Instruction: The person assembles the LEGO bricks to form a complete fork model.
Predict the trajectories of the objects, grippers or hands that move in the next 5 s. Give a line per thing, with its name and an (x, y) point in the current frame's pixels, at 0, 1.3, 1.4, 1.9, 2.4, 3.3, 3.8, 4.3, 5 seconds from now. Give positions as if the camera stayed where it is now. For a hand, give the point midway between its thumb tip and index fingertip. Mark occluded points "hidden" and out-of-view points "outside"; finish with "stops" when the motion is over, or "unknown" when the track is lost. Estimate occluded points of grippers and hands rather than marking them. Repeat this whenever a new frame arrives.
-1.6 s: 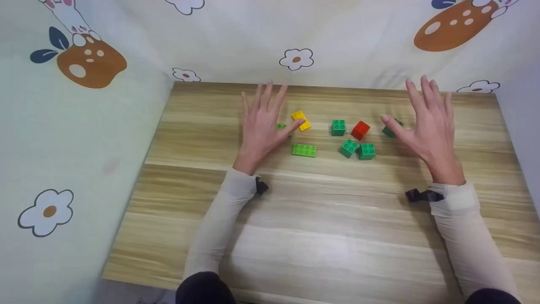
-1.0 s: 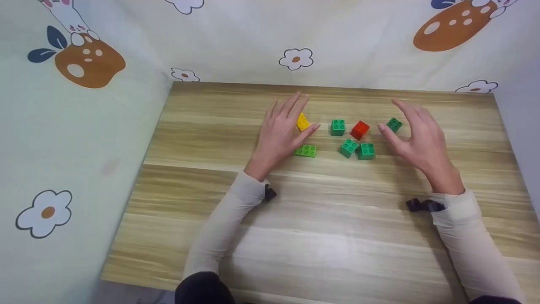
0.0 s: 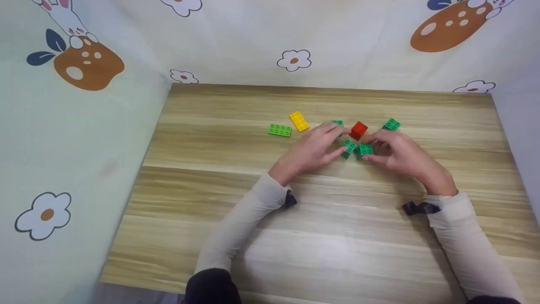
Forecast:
green square brick: (364, 151) (366, 145) (366, 144) (365, 140) (359, 143) (354, 145) stops
right hand: (359, 155) (362, 150) (362, 149) (358, 146) (353, 148) (348, 149) stops

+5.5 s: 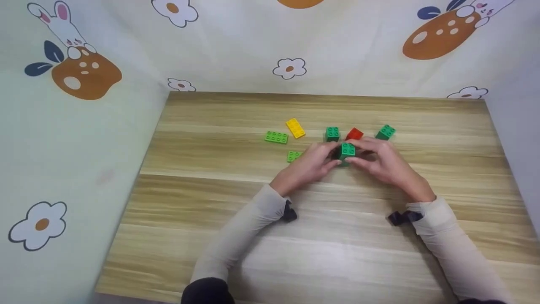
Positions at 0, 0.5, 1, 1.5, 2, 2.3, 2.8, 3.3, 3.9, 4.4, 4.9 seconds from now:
green square brick: (344, 160) (344, 160) (345, 160) (336, 144) (318, 122) stops
green square brick: (348, 150) (348, 150) (348, 151) (337, 135) (319, 112) stops
lime green flat plate: (276, 137) (276, 137) (276, 137) (276, 137) (276, 137) (276, 137) (276, 137) (276, 137) (277, 138) (280, 143) (303, 156)
lime green flat plate: (294, 156) (294, 156) (294, 156) (294, 156) (294, 156) (294, 156) (294, 156) (294, 156) (294, 156) (304, 159) (324, 161)
left hand: (340, 155) (339, 156) (339, 156) (330, 143) (313, 120) (313, 120) (311, 118) (300, 120) (277, 137) (276, 146) (295, 158)
right hand: (342, 155) (341, 156) (342, 155) (344, 155) (335, 168) (329, 172) (324, 172) (317, 169) (305, 163) (308, 165) (328, 165)

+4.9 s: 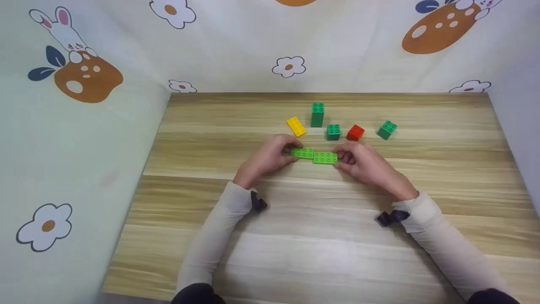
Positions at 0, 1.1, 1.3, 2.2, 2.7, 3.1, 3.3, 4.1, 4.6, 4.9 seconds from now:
lime green flat plate: (303, 153) (316, 155) stops
lime green flat plate: (325, 158) (339, 155) stops
green square brick: (386, 130) (386, 130) (386, 130) (386, 130) (386, 130) (385, 132) (384, 133) (363, 149) (354, 153) (351, 152)
left hand: (296, 156) (310, 159) stops
right hand: (330, 162) (344, 159) (345, 160) (359, 142) (378, 129) (379, 132) (377, 135) (360, 153) (351, 158) (348, 158)

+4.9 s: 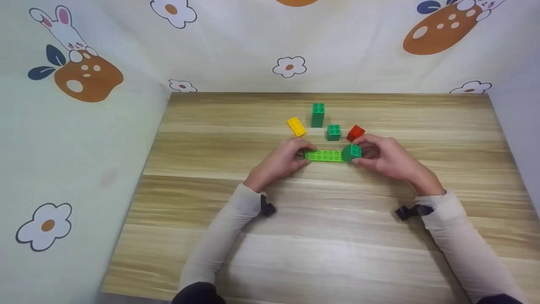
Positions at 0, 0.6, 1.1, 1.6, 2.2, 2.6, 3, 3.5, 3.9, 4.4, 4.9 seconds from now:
right hand: (348, 158) (344, 156) (343, 156) (342, 155) (342, 155) (341, 156) (339, 155) (354, 140) (357, 138) (352, 136) (352, 130)

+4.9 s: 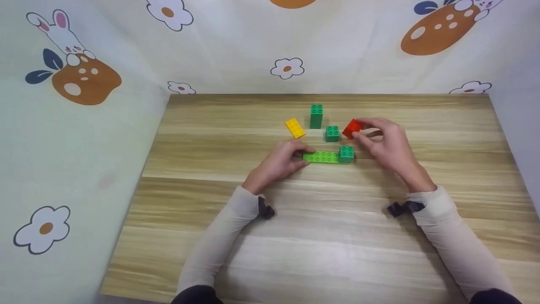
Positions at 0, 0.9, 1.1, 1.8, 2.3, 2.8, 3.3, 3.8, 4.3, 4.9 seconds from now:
red square brick: (352, 128) (329, 148) (329, 151) stops
right hand: (351, 131) (328, 151) (327, 155) (325, 157) (325, 157) (324, 157) (325, 157) (325, 157) (324, 156) (331, 140)

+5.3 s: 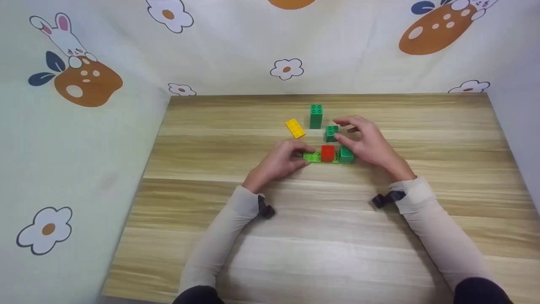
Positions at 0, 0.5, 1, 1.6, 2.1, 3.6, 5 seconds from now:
green square brick: (332, 133) (332, 134) (332, 134) (332, 133) (327, 130) (311, 152) (309, 153)
right hand: (331, 132) (327, 134) (329, 134) (330, 132) (325, 131) (307, 152) (306, 156)

